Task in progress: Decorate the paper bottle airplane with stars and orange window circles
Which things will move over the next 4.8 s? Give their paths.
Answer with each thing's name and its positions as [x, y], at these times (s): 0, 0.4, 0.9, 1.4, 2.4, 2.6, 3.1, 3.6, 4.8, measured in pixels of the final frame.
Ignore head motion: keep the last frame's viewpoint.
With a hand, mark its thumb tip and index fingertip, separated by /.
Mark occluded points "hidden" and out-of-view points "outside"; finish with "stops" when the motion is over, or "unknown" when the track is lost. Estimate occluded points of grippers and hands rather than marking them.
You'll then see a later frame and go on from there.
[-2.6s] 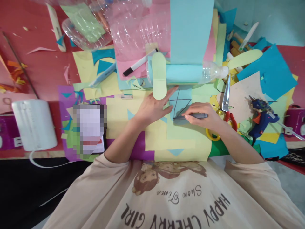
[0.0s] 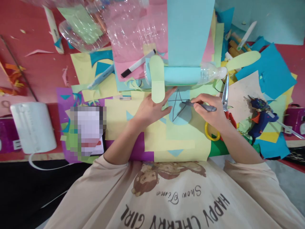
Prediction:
gray marker pen: [200, 106] [203, 109] [204, 112] [204, 112] [194, 105] [189, 105] [184, 106] [189, 108] [200, 112]
right hand: [195, 104]/[194, 108] [198, 106]/[201, 112] [200, 110]/[204, 116] [200, 110]/[204, 117] [188, 104]/[184, 104] [184, 106]/[180, 104] [181, 108]/[176, 105] [183, 109]/[179, 108] [195, 109]/[197, 117]

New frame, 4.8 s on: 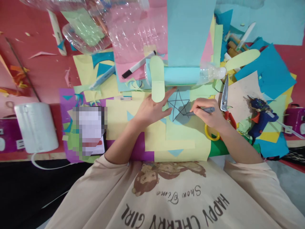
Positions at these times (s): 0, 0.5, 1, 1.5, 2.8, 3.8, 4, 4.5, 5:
gray marker pen: [200, 112] [203, 112] [203, 112] [199, 97] [195, 100] [197, 96] [196, 96] [196, 97] [196, 101]
right hand: [195, 109]/[196, 117] [198, 109]/[203, 117] [199, 110]/[203, 117] [195, 95]/[190, 94] [190, 98]/[185, 99] [193, 95]/[188, 93] [193, 95]/[188, 93] [191, 97]/[186, 96] [190, 99]/[186, 101]

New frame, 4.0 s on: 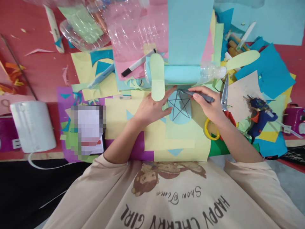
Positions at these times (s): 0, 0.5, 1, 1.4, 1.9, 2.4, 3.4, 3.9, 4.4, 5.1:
right hand: [193, 94]/[188, 92] [192, 96]/[186, 95] [190, 98]/[186, 100] [191, 97]/[186, 98] [195, 93]/[189, 93] [192, 95]/[187, 94] [191, 97]/[187, 99] [194, 94]/[189, 92] [192, 97]/[188, 99] [193, 95]/[188, 96]

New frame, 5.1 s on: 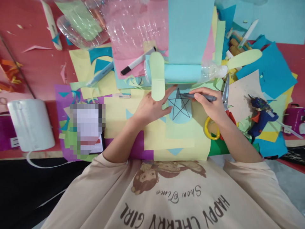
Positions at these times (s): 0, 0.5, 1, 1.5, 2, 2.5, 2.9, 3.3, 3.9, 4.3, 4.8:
gray marker pen: [199, 97] [200, 96] [199, 98] [199, 98] [200, 98] [200, 97] [201, 97] [203, 95] [196, 102] [196, 103] [194, 106]
right hand: [194, 94]/[189, 95] [195, 93]/[190, 94] [194, 95]/[190, 98] [195, 95]/[190, 98] [195, 94]/[191, 98] [196, 94]/[191, 98] [197, 94]/[192, 98] [199, 93]/[193, 93] [189, 101]/[187, 101] [188, 102]/[186, 103] [187, 105]/[186, 108]

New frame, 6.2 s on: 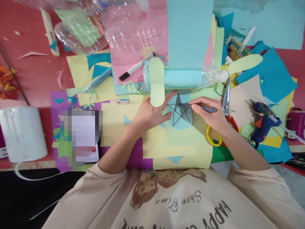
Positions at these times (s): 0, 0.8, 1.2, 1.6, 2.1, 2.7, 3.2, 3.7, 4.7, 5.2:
right hand: [191, 106]/[189, 107] [190, 110]/[188, 113] [192, 106]/[189, 107] [190, 109]/[189, 112] [191, 107]/[189, 109] [189, 110]/[187, 113] [193, 105]/[190, 107] [191, 110]/[190, 115] [192, 108]/[191, 112] [195, 104]/[192, 108]

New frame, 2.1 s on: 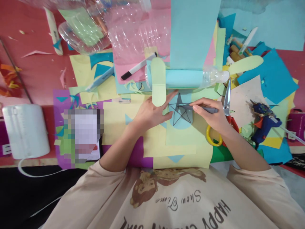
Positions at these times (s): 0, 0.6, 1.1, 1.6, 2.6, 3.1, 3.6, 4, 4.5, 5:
right hand: [192, 107]/[190, 109] [190, 110]/[188, 112] [194, 105]/[191, 106] [191, 109]/[191, 114] [192, 108]/[191, 112] [196, 104]/[193, 107] [193, 106]/[192, 110] [192, 110]/[193, 116] [196, 103]/[194, 107] [193, 108]/[193, 113]

